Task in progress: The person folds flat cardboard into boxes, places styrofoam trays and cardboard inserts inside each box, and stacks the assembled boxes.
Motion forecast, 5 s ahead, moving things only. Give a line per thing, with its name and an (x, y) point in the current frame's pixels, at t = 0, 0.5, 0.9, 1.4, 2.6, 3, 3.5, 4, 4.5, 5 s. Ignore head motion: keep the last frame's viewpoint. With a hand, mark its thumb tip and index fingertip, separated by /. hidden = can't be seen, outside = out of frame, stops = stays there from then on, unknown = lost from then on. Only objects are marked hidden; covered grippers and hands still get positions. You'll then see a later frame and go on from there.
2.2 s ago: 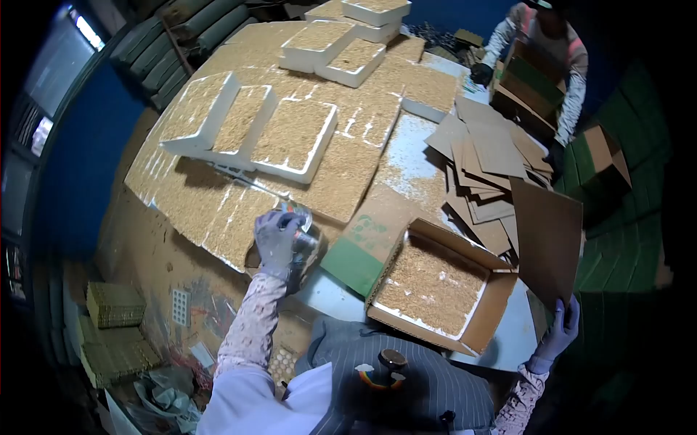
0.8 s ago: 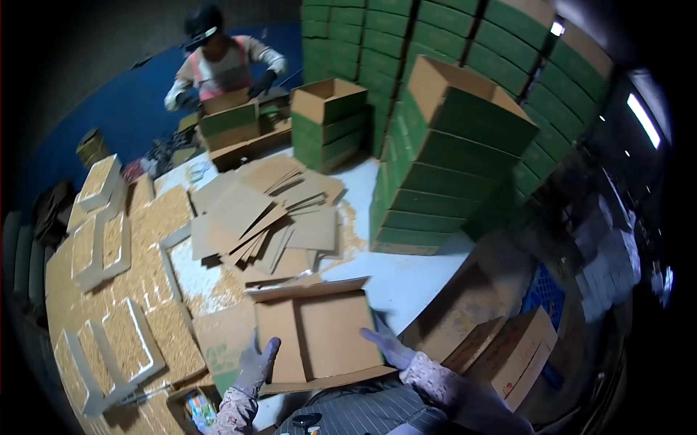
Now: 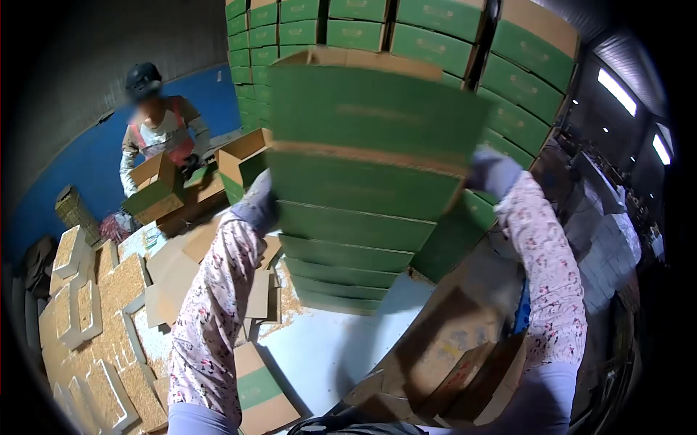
green cardboard box: (376, 114) (357, 100) stops
green cardboard box: (259, 391) (226, 400) (239, 392) (209, 380) (223, 407) (232, 391) (226, 399) (227, 400) (238, 417) (218, 403)
styrofoam tray of husks: (109, 397) (109, 397) (109, 397) (109, 397) (109, 397) (109, 397) (105, 389) (105, 375) (180, 375) (221, 405)
left hand: (298, 187)/(304, 175) (221, 393)/(201, 375) (205, 421)/(177, 401) (144, 392)/(145, 391) outside/(194, 427) (182, 403)/(176, 398) (107, 404)/(117, 418) (101, 396)/(108, 399) (138, 395)/(134, 380) (186, 419)/(166, 403)
right hand: (493, 122)/(478, 119) (378, 332)/(372, 327) (270, 371)/(271, 360) (245, 347)/(241, 327) (226, 383)/(226, 354) (220, 348)/(220, 347) (220, 360)/(220, 361) (225, 358)/(226, 358) (211, 333)/(207, 337) (188, 300)/(194, 287)

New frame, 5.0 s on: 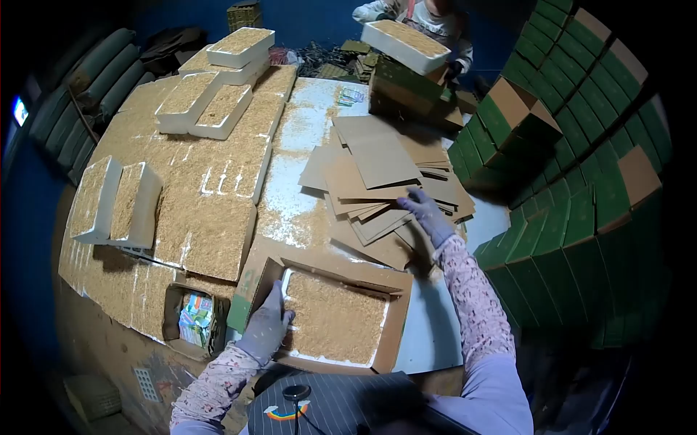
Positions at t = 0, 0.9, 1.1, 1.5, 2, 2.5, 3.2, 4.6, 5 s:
green cardboard box: (332, 312) (332, 312) (332, 312) (332, 312) (328, 319) (439, 351) (646, 178) hidden hidden
green cardboard box: (245, 283) (245, 283) (245, 283) (245, 283) (245, 283) (245, 283) (245, 283) (337, 323) (354, 352)
cardboard insert sheet: (381, 160) (442, 231) (452, 227) (332, 327) (335, 322) (335, 322) hidden hidden hidden
small colorful card: hidden (195, 301) (266, 298) hidden hidden hidden hidden hidden hidden
left hand: (291, 315)/(276, 282) (197, 303)/(194, 303) (249, 308)/(244, 301) (300, 329)/(303, 318) (282, 312)/(273, 286) (404, 315)/(395, 289) (631, 221)/(627, 206) (285, 313)/(273, 301) (327, 357)/(363, 336)
right hand: (401, 201)/(408, 192) (479, 269)/(477, 258) (451, 320)/(462, 306) (361, 368)/(357, 364) (365, 334)/(375, 313) (461, 389)/(461, 373) unknown

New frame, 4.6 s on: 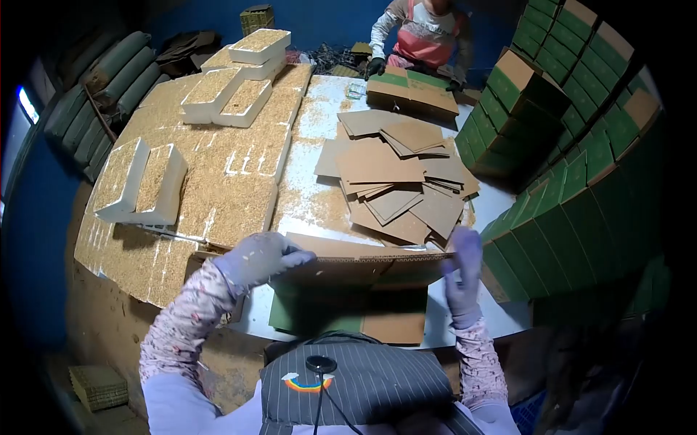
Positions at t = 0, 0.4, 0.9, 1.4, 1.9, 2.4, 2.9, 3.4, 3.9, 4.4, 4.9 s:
green cardboard box: (354, 272) (372, 291) (362, 273) (370, 270) (361, 278) (368, 281) (419, 284) (365, 276) stops
styrofoam tray of husks: (242, 210) (242, 210) (242, 210) (242, 210) (233, 211) (305, 192) (346, 261) (361, 273) (343, 286) stops
cardboard insert sheet: (379, 165) (379, 165) (379, 165) (379, 165) (379, 165) (379, 165) (379, 165) (379, 165) (376, 187) (397, 184) (448, 150)
left hand: (307, 252)/(295, 247) (346, 285)/(378, 262) (346, 246)/(350, 214) (312, 249)/(305, 244) (223, 225)/(213, 239) (264, 244)/(253, 207) (297, 260)/(280, 234) (324, 274)/(306, 258) (226, 276)/(220, 277) (229, 280)/(222, 277) (224, 276)/(220, 275)
right hand: (444, 263)/(450, 236) (401, 311)/(408, 310) (423, 295)/(424, 262) (429, 231)/(420, 228) (421, 238)/(413, 239) (425, 230)/(418, 230) (417, 230)/(411, 229) (413, 188)/(408, 170) (411, 205)/(412, 199) (429, 202)/(434, 201) (489, 188)/(491, 181)

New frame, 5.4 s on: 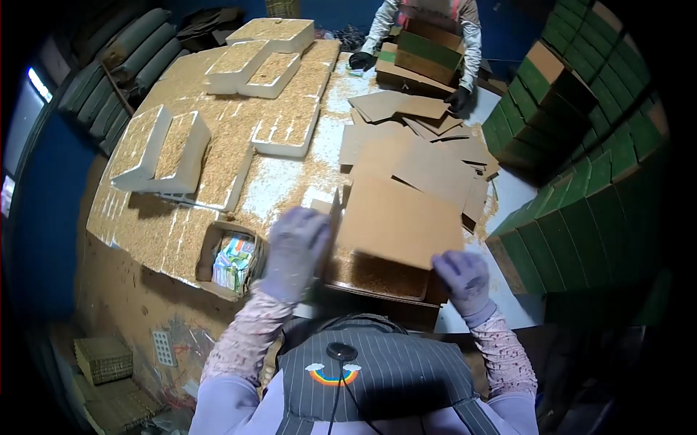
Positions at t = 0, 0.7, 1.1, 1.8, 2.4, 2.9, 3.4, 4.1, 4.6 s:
green cardboard box: (376, 281) (383, 254) (399, 261) hidden hidden hidden hidden hidden hidden
green cardboard box: (376, 312) (376, 312) (376, 312) (376, 312) (376, 312) (407, 267) (378, 275) (395, 270) (403, 247)
cardboard insert sheet: (401, 221) (386, 265) (386, 265) hidden hidden hidden hidden hidden hidden
left hand: (327, 230)/(323, 221) (345, 252)/(334, 238) (360, 249)/(349, 236) (650, 119)/(651, 131) (626, 112)/(616, 103) (390, 279)/(382, 249) (335, 258)/(315, 231) (338, 248)/(342, 220) (373, 219)/(384, 182)
right hand: (446, 272)/(438, 260) (424, 280)/(427, 251) (445, 288)/(462, 272) unknown

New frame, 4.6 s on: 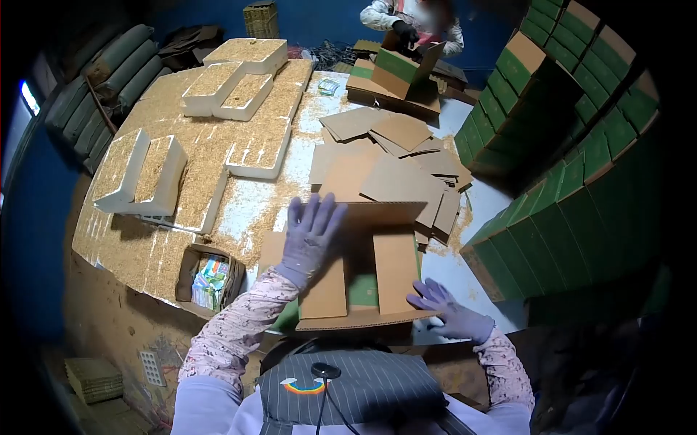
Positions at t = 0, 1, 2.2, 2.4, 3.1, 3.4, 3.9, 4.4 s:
green cardboard box: (359, 266) (359, 259) (425, 280) (358, 269) stops
styrofoam tray with dividers: (258, 149) (259, 146) (357, 270) (363, 271) (352, 272) (352, 272) hidden hidden
cardboard insert sheet: (403, 187) (403, 187) (403, 187) (406, 188) (428, 194) (467, 198) (356, 268) (355, 272)
small colorful card: hidden hidden hidden hidden (213, 266) (203, 253) hidden hidden
left hand: (336, 239)/(344, 204) (251, 158)/(237, 175) (316, 253)/(299, 228) (323, 259)/(309, 233) (219, 267)/(211, 265) (207, 247)/(205, 244) (340, 276)/(346, 266) (284, 254)/(291, 238)
right hand: (425, 322)/(411, 299) (423, 249)/(423, 239) (419, 240)/(412, 236) (430, 202)/(427, 203) (464, 206)/(462, 201) (496, 248)/(500, 240) (387, 310)/(385, 310) (427, 275)/(422, 259)

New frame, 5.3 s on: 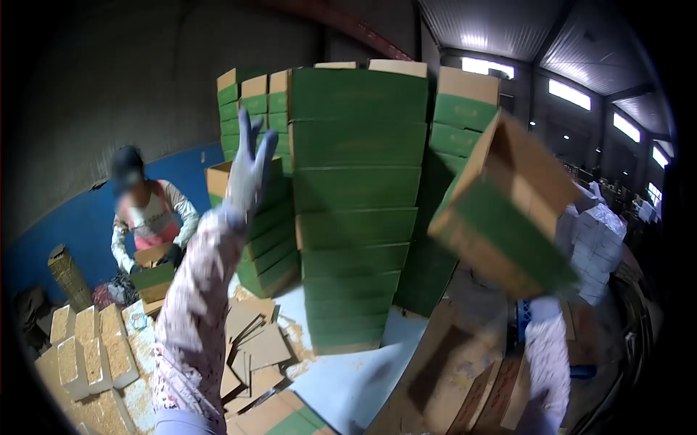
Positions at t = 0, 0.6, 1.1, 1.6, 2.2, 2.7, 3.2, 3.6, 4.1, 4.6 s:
green cardboard box: (357, 144) (357, 144) (336, 149) hidden hidden hidden hidden hidden hidden hidden
green cardboard box: (357, 96) (357, 96) (324, 97) hidden hidden hidden hidden hidden hidden hidden
green cardboard box: (354, 65) (354, 65) (303, 38) hidden hidden hidden hidden hidden hidden hidden
green cardboard box: (278, 419) (278, 419) (278, 419) (278, 419) (278, 419) (278, 419) (270, 434) outside outside outside
stack of green boxes: (354, 217) (329, 204) (296, 214) (284, 222) (282, 219) (302, 229) (303, 246) stops
left hand: (270, 134)/(245, 110) (294, 104)/(288, 102) (258, 63)/(258, 58) (257, 88)/(251, 75) (258, 117)/(247, 101) (266, 142)/(252, 118) outside/(229, 430) outside outside outside
right hand: (515, 238)/(506, 232) (433, 94)/(419, 102) (377, 312)/(369, 313) (356, 295)/(344, 299) (323, 309)/(309, 309) (330, 310)/(324, 320) (280, 416)/(294, 400) (281, 413)/(280, 412) (263, 405)/(258, 391) outside

